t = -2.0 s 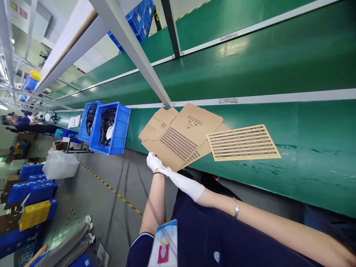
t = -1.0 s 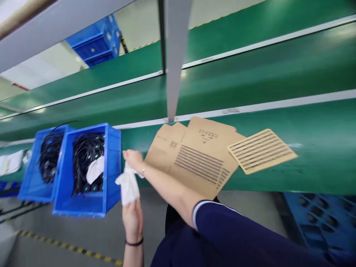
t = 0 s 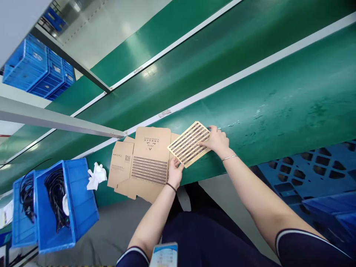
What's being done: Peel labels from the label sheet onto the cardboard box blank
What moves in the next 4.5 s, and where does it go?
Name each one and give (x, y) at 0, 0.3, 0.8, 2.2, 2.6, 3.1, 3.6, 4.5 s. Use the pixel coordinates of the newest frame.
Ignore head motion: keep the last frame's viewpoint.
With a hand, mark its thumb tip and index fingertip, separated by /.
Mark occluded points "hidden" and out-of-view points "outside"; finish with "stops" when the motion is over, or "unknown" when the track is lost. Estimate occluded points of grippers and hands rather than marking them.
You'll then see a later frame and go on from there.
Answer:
striped yellow label sheet: (191, 144) (193, 148) (185, 154) (174, 193) (174, 212) (170, 208) (169, 213) (157, 202)
left hand: (184, 163)/(177, 156) (182, 167)/(169, 159) (177, 164)/(174, 166) (167, 186)/(169, 185) (165, 196)/(168, 196) (162, 196)/(162, 196) (152, 207)/(157, 201) (150, 200)/(153, 198)
right hand: (195, 141)/(208, 129) (206, 142)/(209, 142) (198, 144)/(201, 141) (165, 187)/(173, 186) (166, 200)/(170, 197) (161, 204)/(166, 198) (159, 195)/(163, 197) (155, 198)/(156, 199)

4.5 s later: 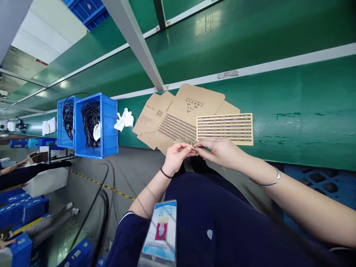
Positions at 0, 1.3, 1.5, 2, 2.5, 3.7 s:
striped yellow label sheet: (196, 151) (194, 153) (194, 154) (188, 147) (182, 142) (185, 138)
left hand: (193, 146)/(190, 148) (197, 145)/(192, 149) (196, 145)/(192, 149) (197, 147)/(197, 149) (195, 148)/(199, 150) (195, 148)/(196, 149)

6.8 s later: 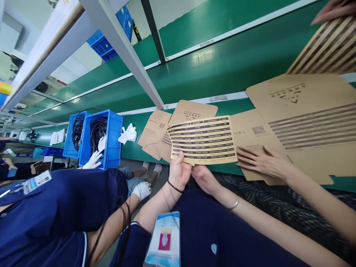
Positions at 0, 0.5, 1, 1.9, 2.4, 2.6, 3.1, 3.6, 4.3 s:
striped yellow label sheet: (202, 140) (212, 140) (221, 139) (195, 136) stops
flat brown cardboard box blank: (178, 131) (180, 136) (185, 134) stops
left hand: (182, 149)/(183, 142) (173, 144)/(169, 133) (165, 151)/(158, 141) (169, 155)/(172, 147) (168, 155)/(172, 147) (168, 155)/(172, 147) (169, 156)/(173, 147) (169, 155)/(173, 148) (172, 152)/(174, 144)

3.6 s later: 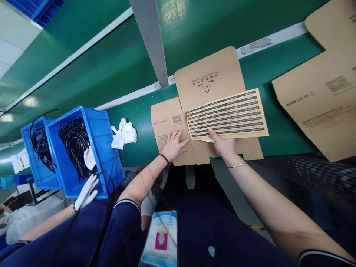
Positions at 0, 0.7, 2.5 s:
striped yellow label sheet: (226, 116) (226, 116) (211, 120)
left hand: (186, 150)/(189, 139) (190, 146)/(190, 134) (193, 137)/(191, 118)

